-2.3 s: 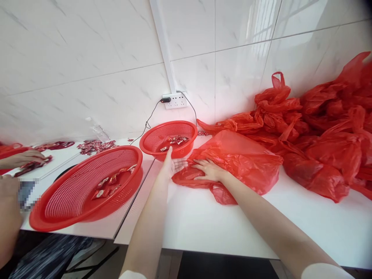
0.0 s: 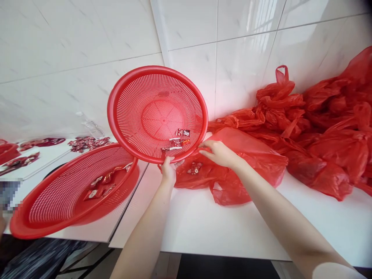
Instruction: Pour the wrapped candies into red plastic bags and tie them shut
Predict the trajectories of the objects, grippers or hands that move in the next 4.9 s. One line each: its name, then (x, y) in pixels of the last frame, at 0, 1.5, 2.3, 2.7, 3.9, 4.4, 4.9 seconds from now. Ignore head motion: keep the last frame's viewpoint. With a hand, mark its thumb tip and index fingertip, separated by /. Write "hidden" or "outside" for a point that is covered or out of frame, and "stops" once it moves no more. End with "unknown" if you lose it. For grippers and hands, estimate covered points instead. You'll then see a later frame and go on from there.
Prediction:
red plastic colander basket: (158, 115) (160, 107) (205, 114) (174, 122) (212, 85) (169, 88) (80, 184)
red plastic colander basket: (78, 190) (78, 190) (78, 190) (78, 190) (84, 186) (155, 146) (179, 135)
bunch of wrapped candies: (178, 141) (183, 148) (198, 154) (200, 170) stops
bunch of wrapped candies: (105, 184) (105, 184) (105, 184) (105, 184) (104, 182) (165, 145) (182, 139)
left hand: (173, 157)/(170, 156) (173, 156)/(170, 154) (197, 165)/(194, 156) (180, 157)/(181, 153) (152, 156)/(145, 156) (176, 155)/(172, 155) (176, 150)/(183, 159)
right hand: (201, 151)/(197, 149) (194, 153)/(192, 151) (191, 160)/(190, 150) (194, 157)/(186, 157) (224, 118)/(229, 125) (208, 135)/(210, 135) (141, 196)/(139, 196)

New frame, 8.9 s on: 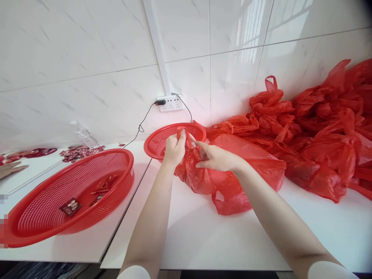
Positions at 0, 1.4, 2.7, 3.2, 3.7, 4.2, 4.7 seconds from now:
red plastic bag: (198, 169) (214, 168) (211, 174) (288, 115) hidden hidden hidden
red plastic bag: (247, 174) (247, 174) (247, 174) (247, 174) (243, 169) (246, 177) (220, 163)
left hand: (186, 128)/(195, 143) (195, 135)/(192, 152) (180, 150)/(184, 153) (179, 138)/(179, 139) (200, 159)/(199, 156) (207, 153)/(202, 160) (180, 131)/(171, 138)
right hand: (198, 165)/(191, 148) (214, 131)/(217, 130) (205, 166)/(209, 165) (309, 109)/(305, 105) (297, 122)/(296, 118) (248, 144)/(245, 144) (229, 160)/(227, 166)

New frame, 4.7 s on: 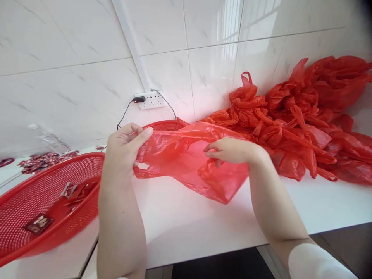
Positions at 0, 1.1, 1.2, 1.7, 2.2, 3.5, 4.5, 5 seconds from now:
red plastic bag: (198, 159) (223, 151) (227, 154) (210, 154) (211, 147) (218, 153) (208, 144) (208, 137)
red plastic bag: (218, 119) (218, 119) (218, 119) (218, 119) (218, 119) (212, 100) (223, 122) (235, 102)
left hand: (154, 130)/(145, 138) (196, 175)/(191, 168) (200, 176)/(194, 166) (190, 182)/(196, 168) (209, 168)/(207, 171) (220, 169)/(213, 156) (216, 142)/(208, 129) (212, 144)/(208, 134)
right hand: (209, 155)/(208, 162) (272, 107)/(269, 116) (278, 111)/(274, 114) (209, 161)/(210, 167) (214, 176)/(202, 143) (226, 94)/(230, 82) (228, 127)/(236, 117) (244, 110)/(236, 107)

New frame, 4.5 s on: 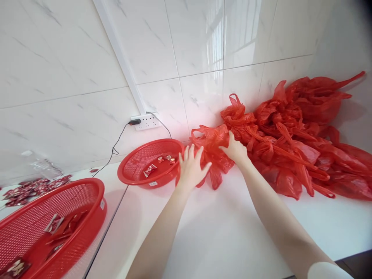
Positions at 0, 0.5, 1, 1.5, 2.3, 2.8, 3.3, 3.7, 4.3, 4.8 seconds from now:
red plastic bag: (203, 164) (204, 156) (198, 163) stops
red plastic bag: (216, 142) (224, 126) (191, 186) (169, 203) (184, 204) (188, 197) (190, 193) (185, 209) (183, 207) (183, 211)
left hand: (211, 163)/(203, 149) (208, 162)/(204, 152) (172, 171)/(169, 173) (167, 162)/(164, 173) (169, 157)/(174, 162) (115, 197)/(132, 179) (182, 202)/(185, 195) (175, 212)/(177, 201) (171, 219)/(180, 197) (185, 209)/(179, 194)
right hand: (223, 146)/(229, 136) (234, 132)/(227, 129) unknown

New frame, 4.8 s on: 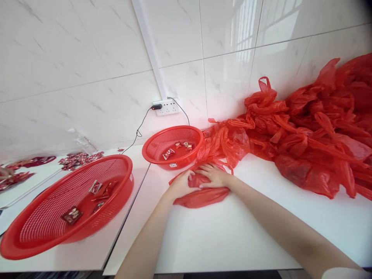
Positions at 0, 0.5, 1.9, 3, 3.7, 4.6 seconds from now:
red plastic colander basket: (173, 146) (170, 145) (181, 135) (185, 129) (185, 122) (163, 117)
bunch of wrapped candies: (177, 150) (173, 149) (193, 150) (189, 160) (190, 161) (185, 158)
left hand: (201, 189)/(196, 175) (177, 165)/(179, 161) (184, 171)/(186, 167) (189, 173)/(191, 165) (184, 172)/(184, 167) (178, 169)/(178, 162)
right hand: (199, 188)/(195, 172) (197, 176)/(193, 171) (197, 148)/(194, 149) (193, 170)/(190, 152) (195, 160)/(191, 159) (191, 155)/(193, 156)

